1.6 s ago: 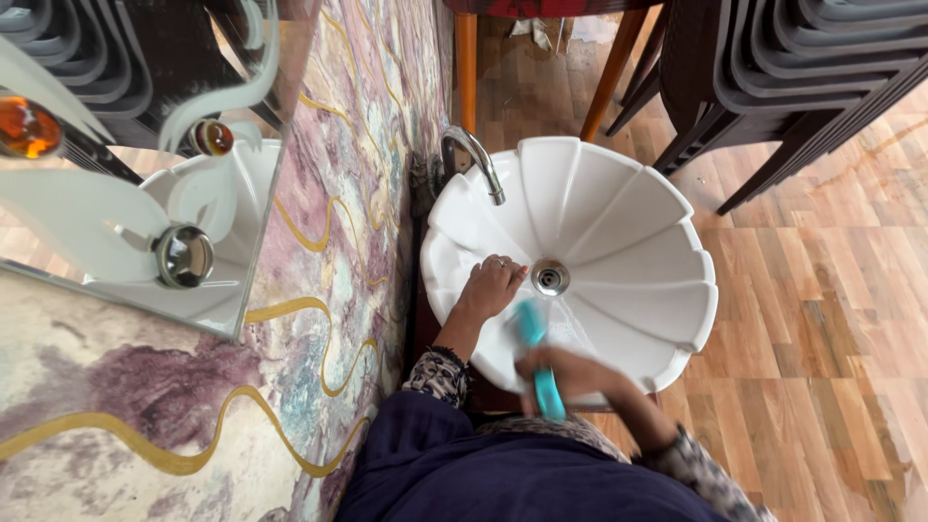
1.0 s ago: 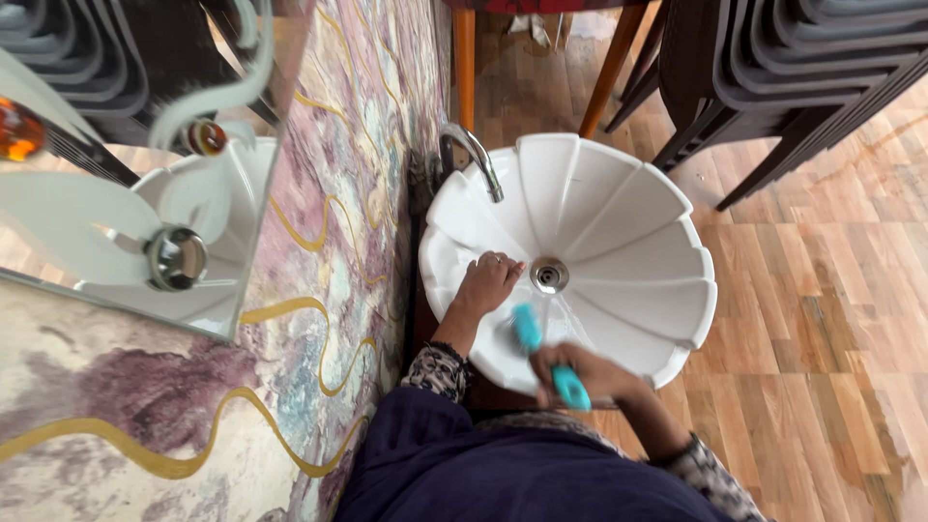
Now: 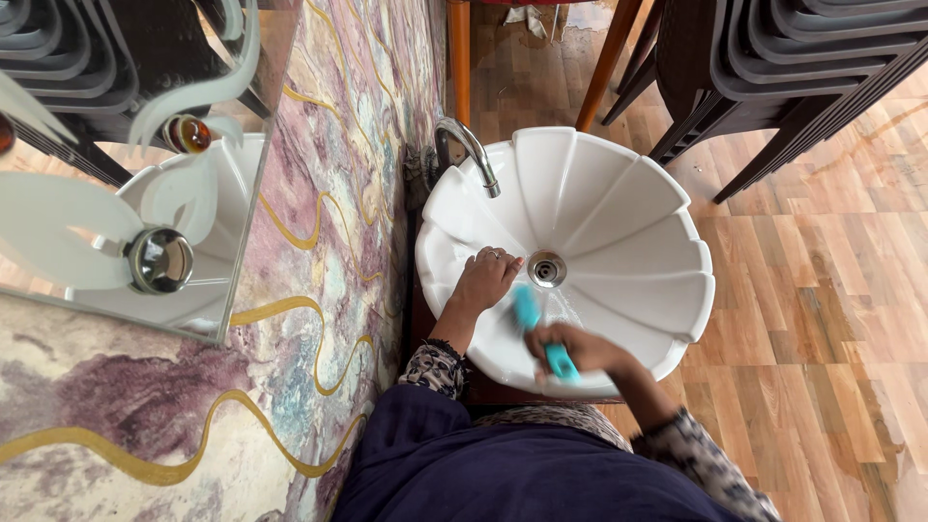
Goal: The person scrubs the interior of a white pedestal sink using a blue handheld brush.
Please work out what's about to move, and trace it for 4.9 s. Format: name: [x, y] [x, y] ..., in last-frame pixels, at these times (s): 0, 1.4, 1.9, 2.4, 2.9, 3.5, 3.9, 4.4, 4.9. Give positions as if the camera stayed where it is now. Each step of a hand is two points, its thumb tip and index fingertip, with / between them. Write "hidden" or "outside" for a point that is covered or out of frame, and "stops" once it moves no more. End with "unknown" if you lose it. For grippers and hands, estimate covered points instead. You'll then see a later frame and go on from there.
turquoise scrub brush: [542, 334] [550, 364] [554, 369] [548, 367] [552, 372] [540, 375] [558, 378] [547, 368] [551, 295]
left hand: [520, 262]/[511, 263] [520, 262]/[509, 259] [521, 264]/[510, 261] [522, 263]/[511, 263] [521, 261]/[510, 260] [522, 266]/[509, 266] [524, 265]/[512, 264] [523, 264]/[512, 263] [536, 322]/[560, 274]
right hand: [533, 385]/[553, 361] [553, 416]/[564, 394] [561, 422]/[574, 392] [554, 422]/[561, 394] [573, 432]/[565, 401] [558, 427]/[541, 412] [582, 438]/[573, 405] [560, 419]/[556, 389] [537, 342]/[547, 320]

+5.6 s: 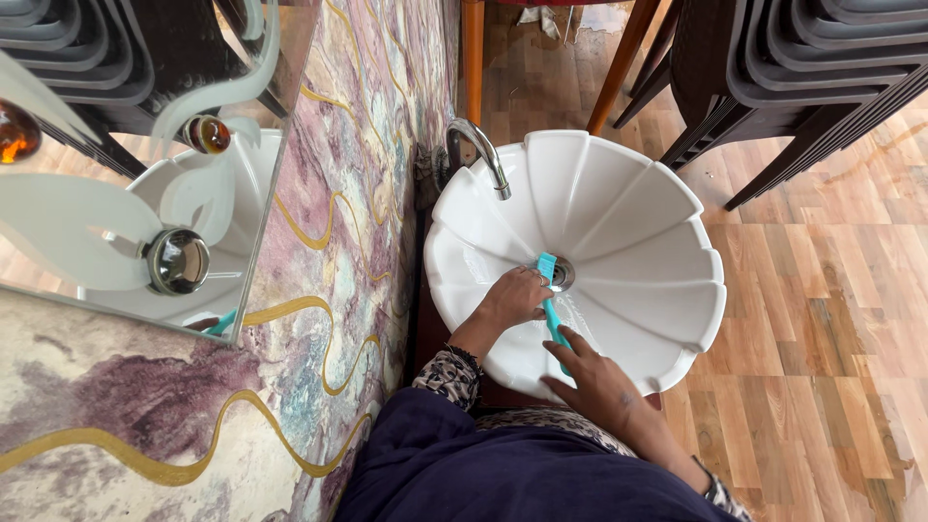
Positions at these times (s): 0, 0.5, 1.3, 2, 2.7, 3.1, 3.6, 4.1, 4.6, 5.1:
turquoise scrub brush: [552, 312] [550, 285] [555, 265] [537, 266] [565, 271] [513, 308] [509, 299] [516, 257] [527, 227] [548, 227]
left hand: [546, 315]/[546, 298] [537, 296]/[543, 271] [528, 272]/[525, 256] [521, 256]/[519, 246] [518, 256]/[517, 245] [515, 252]/[514, 241] [518, 248]/[507, 227] [516, 248]/[510, 236] stops
right hand: [547, 382]/[546, 340] [564, 355]/[549, 314] [559, 329]/[553, 299] [540, 340]/[528, 304] [538, 337]/[542, 331] [533, 381]/[524, 365] [519, 359]/[513, 347] [521, 325]/[523, 297] [542, 309]/[530, 297] [544, 303]/[541, 292]

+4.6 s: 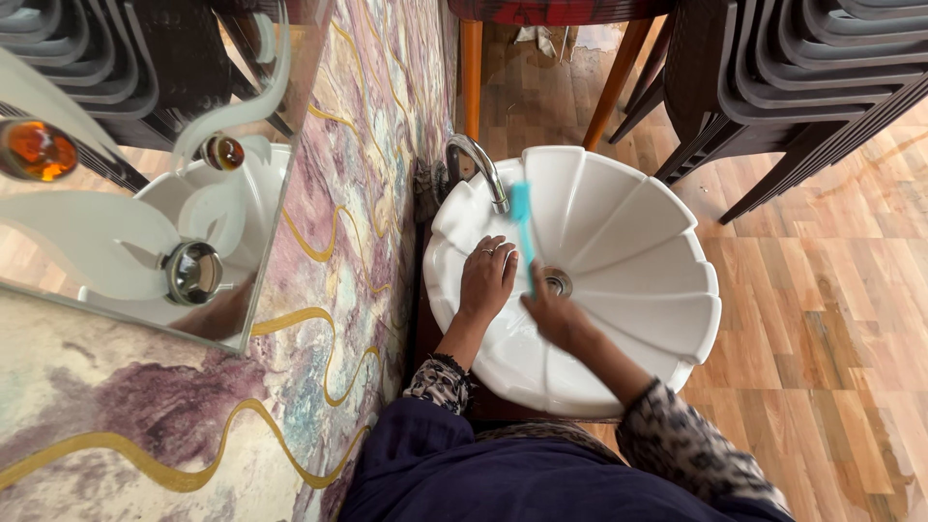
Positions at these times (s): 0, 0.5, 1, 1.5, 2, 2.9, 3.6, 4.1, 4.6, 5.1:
turquoise scrub brush: [525, 236] [546, 235] [596, 239] [596, 255] [594, 275] [552, 303] [517, 354] [499, 307] [528, 244] [567, 308]
left hand: [515, 255]/[510, 248] [515, 255]/[511, 251] [513, 257]/[509, 253] [514, 260]/[510, 256] [515, 263]/[510, 260] [514, 265]/[511, 261] [495, 261]/[493, 243] [486, 259]/[467, 233] [487, 254]/[476, 227] [494, 275]/[488, 258]
right hand: [541, 317]/[529, 306] [542, 311]/[539, 301] [556, 309]/[564, 296] [563, 322]/[571, 310] [561, 345]/[564, 332] [542, 365]/[530, 350] [559, 414]/[543, 400] [525, 371]/[511, 359] [535, 320]/[525, 310] [588, 364]/[575, 354]

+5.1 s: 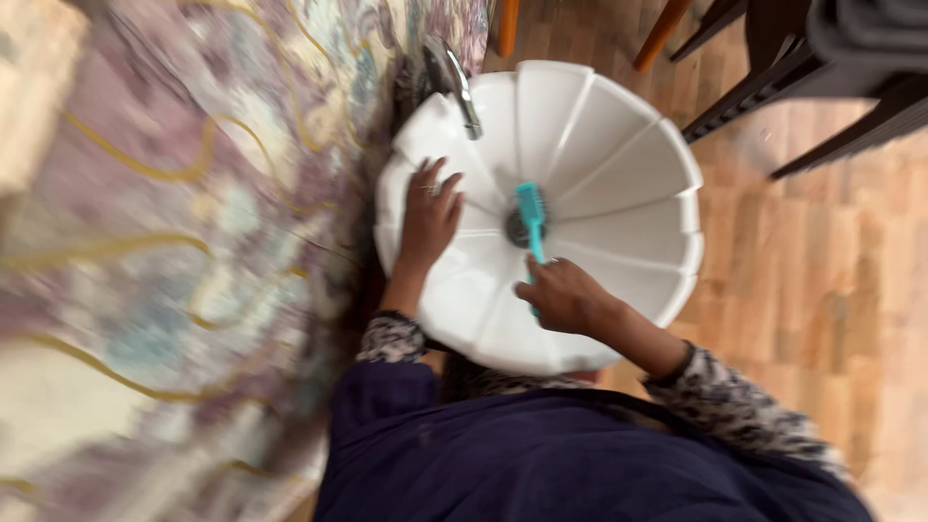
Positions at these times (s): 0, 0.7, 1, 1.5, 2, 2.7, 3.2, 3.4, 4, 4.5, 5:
turquoise scrub brush: [535, 242] [584, 284] [561, 255] [562, 250] [630, 231] [546, 231] [552, 224] [647, 180] [583, 192] [523, 172] [536, 182]
left hand: [464, 191]/[461, 171] [409, 225]/[383, 206] [413, 229]/[386, 205] [421, 248]/[398, 206] [441, 258]/[419, 244] [473, 260]/[440, 269] [494, 255]/[458, 258] [503, 252]/[465, 253] [513, 266]/[483, 259] [513, 258]/[485, 280] [505, 248]/[479, 271]
right hand: [542, 304]/[532, 291] [667, 291]/[650, 300] [628, 249]/[613, 256] [628, 237]/[616, 245] [679, 208]/[653, 224] [622, 217]/[598, 232] [620, 192]/[600, 213] [694, 137]/[678, 158] [641, 153]/[619, 177] [576, 155]/[563, 167] [572, 162]/[568, 172]

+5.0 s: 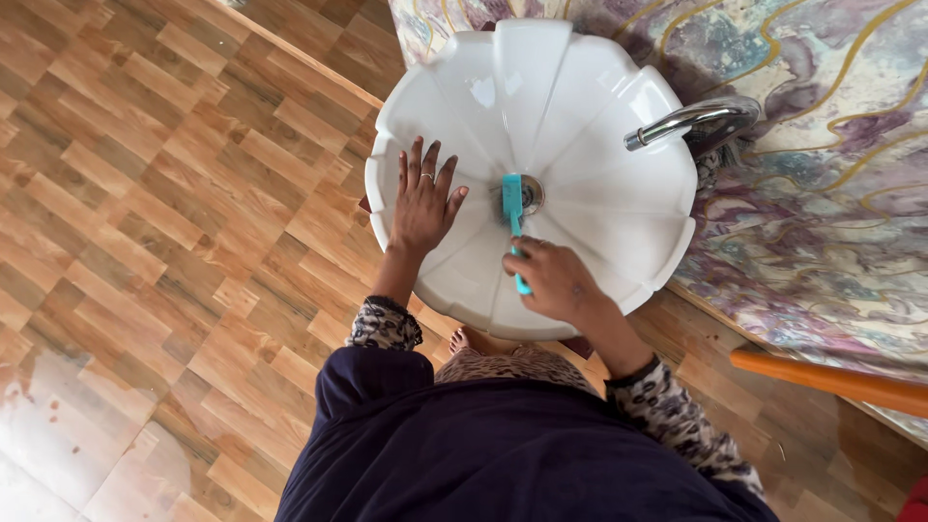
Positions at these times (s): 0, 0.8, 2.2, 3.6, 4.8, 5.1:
turquoise scrub brush: [516, 232] [479, 256] [486, 225] [527, 248] [552, 291] [528, 299]
left hand: [466, 188]/[453, 157] [441, 187]/[446, 154] [469, 202]/[453, 176] [449, 204]/[441, 179] [459, 215]/[452, 198] [455, 215]/[448, 198]
right hand: [525, 281]/[515, 270] [493, 280]/[483, 282] [511, 268]/[495, 257] [535, 305]/[520, 287] [567, 323]/[544, 303] [545, 345]/[530, 328]

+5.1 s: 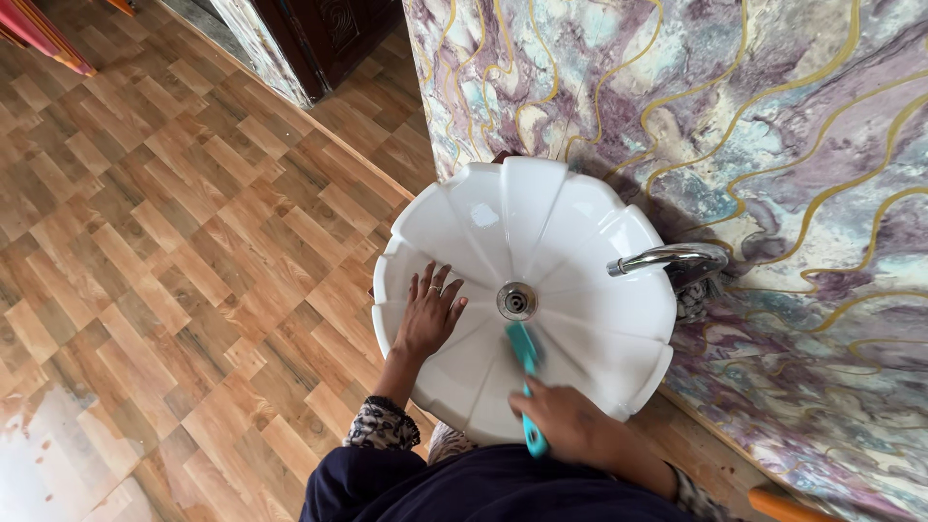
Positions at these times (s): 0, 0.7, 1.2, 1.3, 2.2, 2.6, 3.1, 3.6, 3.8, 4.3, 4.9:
turquoise scrub brush: [528, 386] [518, 342] [514, 337] [516, 350] [516, 361] [524, 340] [519, 349] [533, 346] [538, 397] [520, 391] [521, 341]
right hand: [543, 435]/[528, 416] [527, 374]/[508, 350] [516, 381]/[505, 357] [519, 388]/[506, 368] [522, 412]/[511, 385] [538, 381]/[522, 359] [534, 403]/[517, 373] [552, 374]/[533, 364] [556, 407]/[536, 390] [536, 423]/[515, 398] [532, 383]/[517, 359]

